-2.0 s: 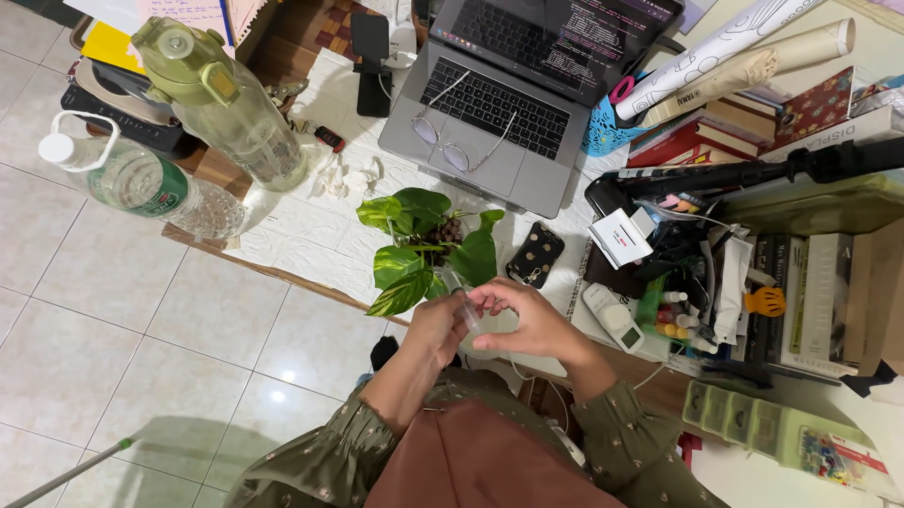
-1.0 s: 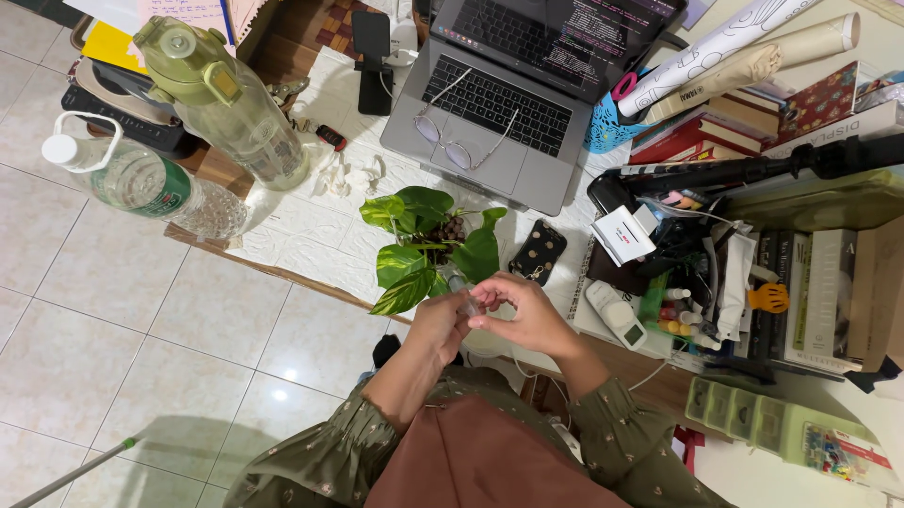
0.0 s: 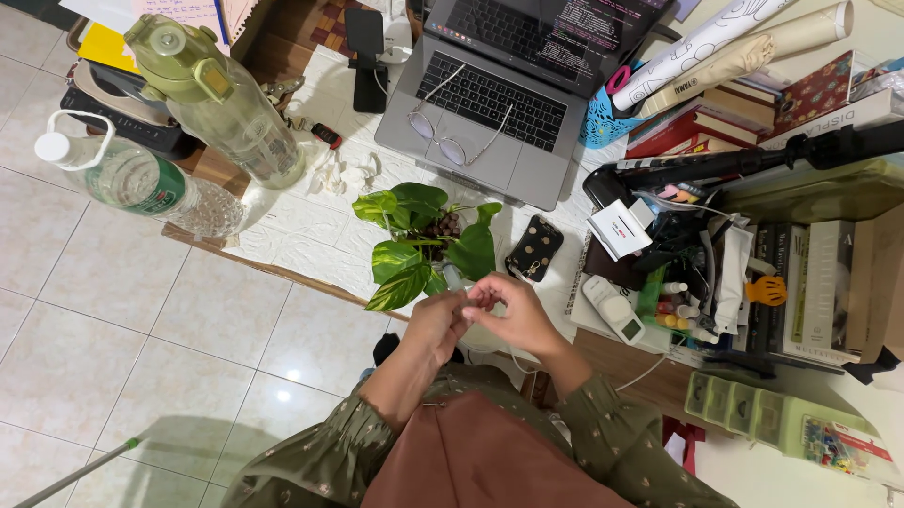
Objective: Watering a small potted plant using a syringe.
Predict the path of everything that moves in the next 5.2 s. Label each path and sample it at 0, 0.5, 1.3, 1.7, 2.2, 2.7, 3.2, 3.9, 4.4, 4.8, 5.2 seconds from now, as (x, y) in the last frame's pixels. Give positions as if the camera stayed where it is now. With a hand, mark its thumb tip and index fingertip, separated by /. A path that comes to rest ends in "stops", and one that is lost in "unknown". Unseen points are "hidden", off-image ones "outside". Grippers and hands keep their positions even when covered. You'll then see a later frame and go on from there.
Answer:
clear plastic syringe: (460, 294) (478, 323) (480, 330) (481, 331) (482, 327) (485, 331) (464, 294) (461, 293) (461, 287) stops
left hand: (461, 295)/(468, 293) (476, 313)/(485, 319) (472, 311)/(476, 313) (470, 313)/(474, 312) (474, 309)/(478, 310) (482, 316)/(489, 315) (457, 275)/(467, 283) stops
right hand: (467, 313)/(472, 299) (481, 338)/(490, 325) (483, 344)/(498, 336) (486, 349)/(502, 342) (486, 355)/(502, 347) (494, 404)/(487, 319) (472, 358)/(468, 286) (471, 345)/(468, 291) (469, 334)/(469, 287) stops

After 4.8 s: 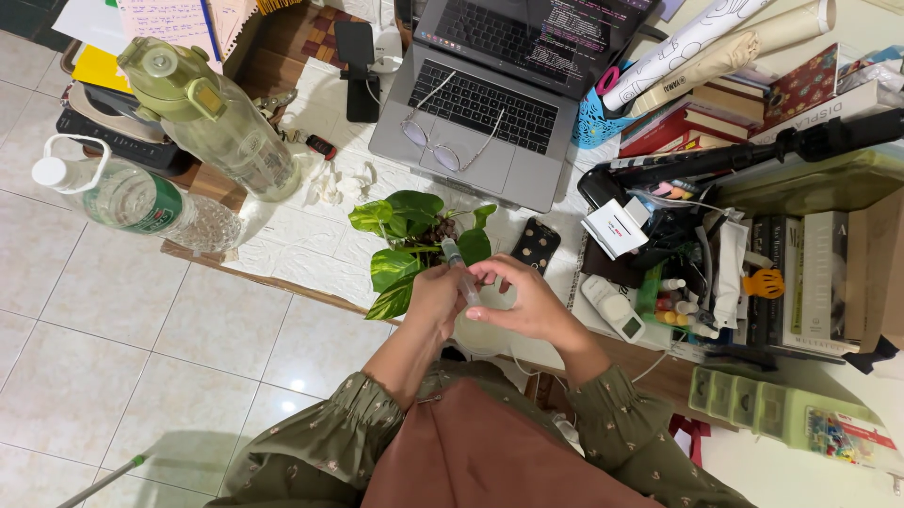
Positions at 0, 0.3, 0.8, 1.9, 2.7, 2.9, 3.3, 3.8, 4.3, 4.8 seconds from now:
clear plastic syringe: (460, 272) (461, 273) (457, 277) (459, 280) (463, 282) (471, 294) (484, 316) stops
left hand: (461, 263)/(471, 270) (462, 266)/(470, 270) (458, 272)/(469, 276) (461, 276)/(472, 279) (465, 284)/(469, 281) (473, 297)/(481, 297) (487, 311)/(498, 312) (479, 305)/(480, 308) (475, 304)/(480, 306) (469, 303)/(473, 304)
right hand: (470, 315)/(469, 275) (470, 314)/(470, 279) (470, 315)/(469, 283) (468, 304)/(472, 285) (472, 305)/(479, 287) (474, 324)/(488, 301) (489, 329)/(499, 319) (494, 332)/(502, 321) (496, 334)/(506, 327) (494, 339)/(506, 330)

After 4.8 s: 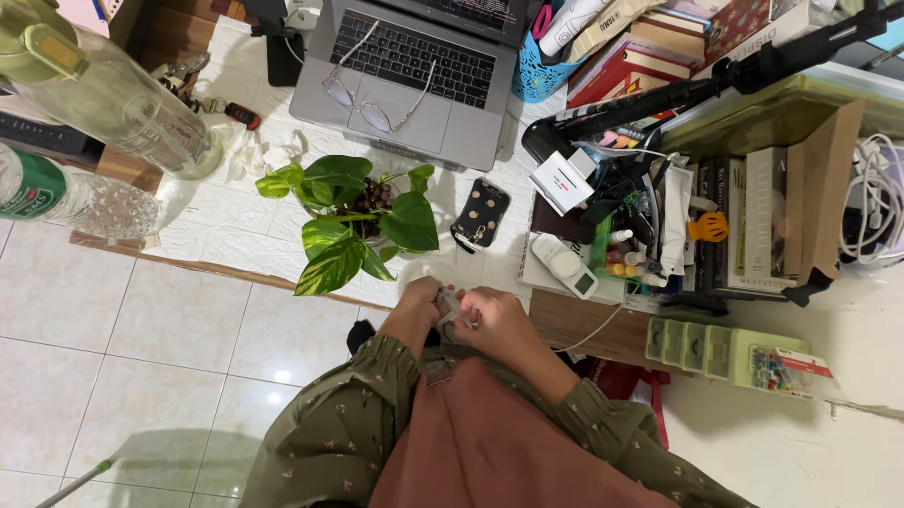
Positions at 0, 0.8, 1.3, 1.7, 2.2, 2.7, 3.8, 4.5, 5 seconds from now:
clear plastic syringe: (451, 303) (454, 305) (436, 317) (417, 292) (415, 290) (413, 285) (416, 275) stops
left hand: (438, 283)/(443, 284) (447, 279)/(453, 282) (428, 285)/(423, 280) (405, 266)/(411, 266) (406, 265)/(410, 268) (410, 265)/(420, 268) (418, 258)/(428, 261) stops
right hand: (457, 322)/(469, 313) (459, 339)/(457, 284) (461, 400)/(430, 306) (445, 355)/(413, 288) (438, 345)/(414, 288) (436, 334)/(418, 285) (432, 314)/(425, 278) (430, 309)/(429, 279) (430, 306)/(429, 281)

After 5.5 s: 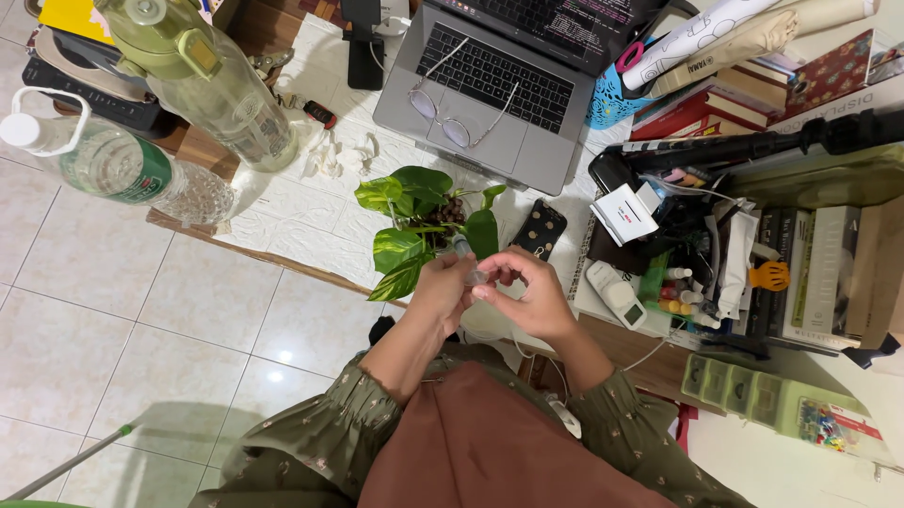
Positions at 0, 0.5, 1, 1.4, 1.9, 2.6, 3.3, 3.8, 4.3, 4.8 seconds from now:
clear plastic syringe: (470, 265) (470, 266) (481, 268) (500, 304) (491, 316) (488, 310) (490, 314) (490, 321) (466, 289) (457, 272)
left hand: (471, 253)/(477, 258) (471, 256)/(471, 259) (481, 264)/(474, 261) (496, 293)/(501, 299) (478, 302)/(483, 305) (475, 292)/(478, 291) (474, 291)/(482, 290) (483, 299)/(495, 303) (457, 255)/(446, 253) (454, 244)/(460, 249)
right hand: (478, 292)/(482, 271) (478, 290)/(484, 273) (485, 301)/(499, 283) (498, 323)/(511, 313) (492, 320)/(505, 312) (495, 326)/(513, 318) (497, 333)/(516, 327) (503, 366)/(498, 298) (484, 374)/(468, 277) (466, 331)/(458, 262)

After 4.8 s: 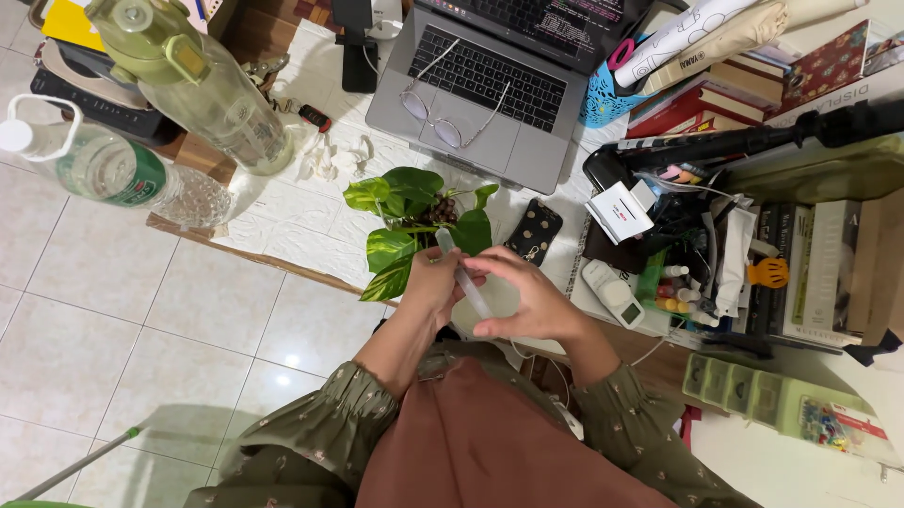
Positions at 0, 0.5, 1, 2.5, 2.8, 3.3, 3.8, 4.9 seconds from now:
clear plastic syringe: (462, 275) (462, 269) (465, 263) (469, 262) (471, 262) (471, 262) (470, 260) (463, 254)
right hand: (477, 334)/(464, 266) (472, 320)/(467, 264) (471, 310)/(473, 260) (471, 303)/(476, 261) (471, 299)/(477, 261) (471, 294)/(479, 261) (469, 289)/(478, 259) (468, 276)/(472, 256)

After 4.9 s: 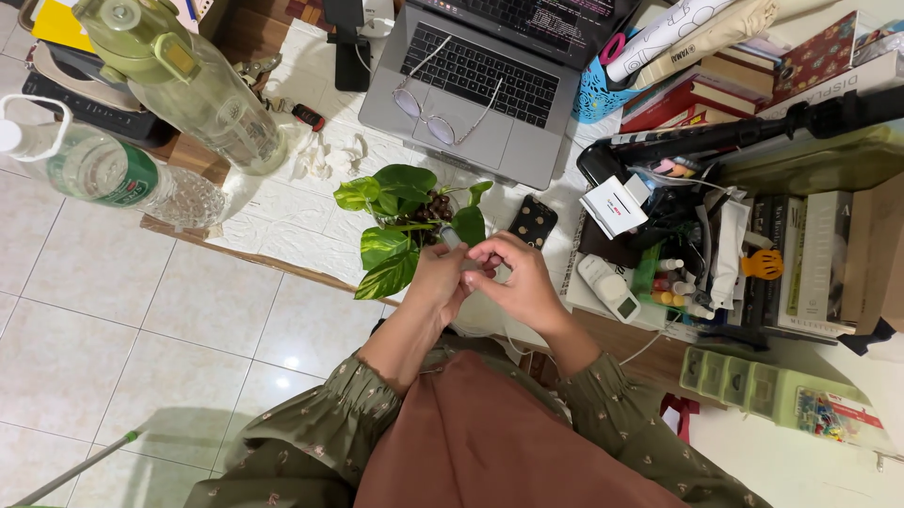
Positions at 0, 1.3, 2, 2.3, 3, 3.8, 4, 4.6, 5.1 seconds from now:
clear plastic syringe: (462, 254) (461, 292) (464, 301) (461, 303) (462, 304) (477, 323) (485, 318) (473, 218) (485, 198)
left hand: (464, 241)/(466, 246) (463, 273)/(472, 281) (455, 283)/(463, 283) (452, 283)/(459, 282) (449, 283)/(457, 281) (468, 279)/(478, 289) (476, 281)/(478, 281) (453, 213)/(456, 210) (459, 195)/(461, 200)
right hand: (467, 277)/(471, 257) (466, 301)/(467, 288) (460, 308)/(466, 296) (462, 316)/(471, 307) (468, 332)/(478, 322) (488, 382)/(474, 298) (500, 396)/(483, 294) (526, 244)/(482, 207) (555, 193)/(482, 182)

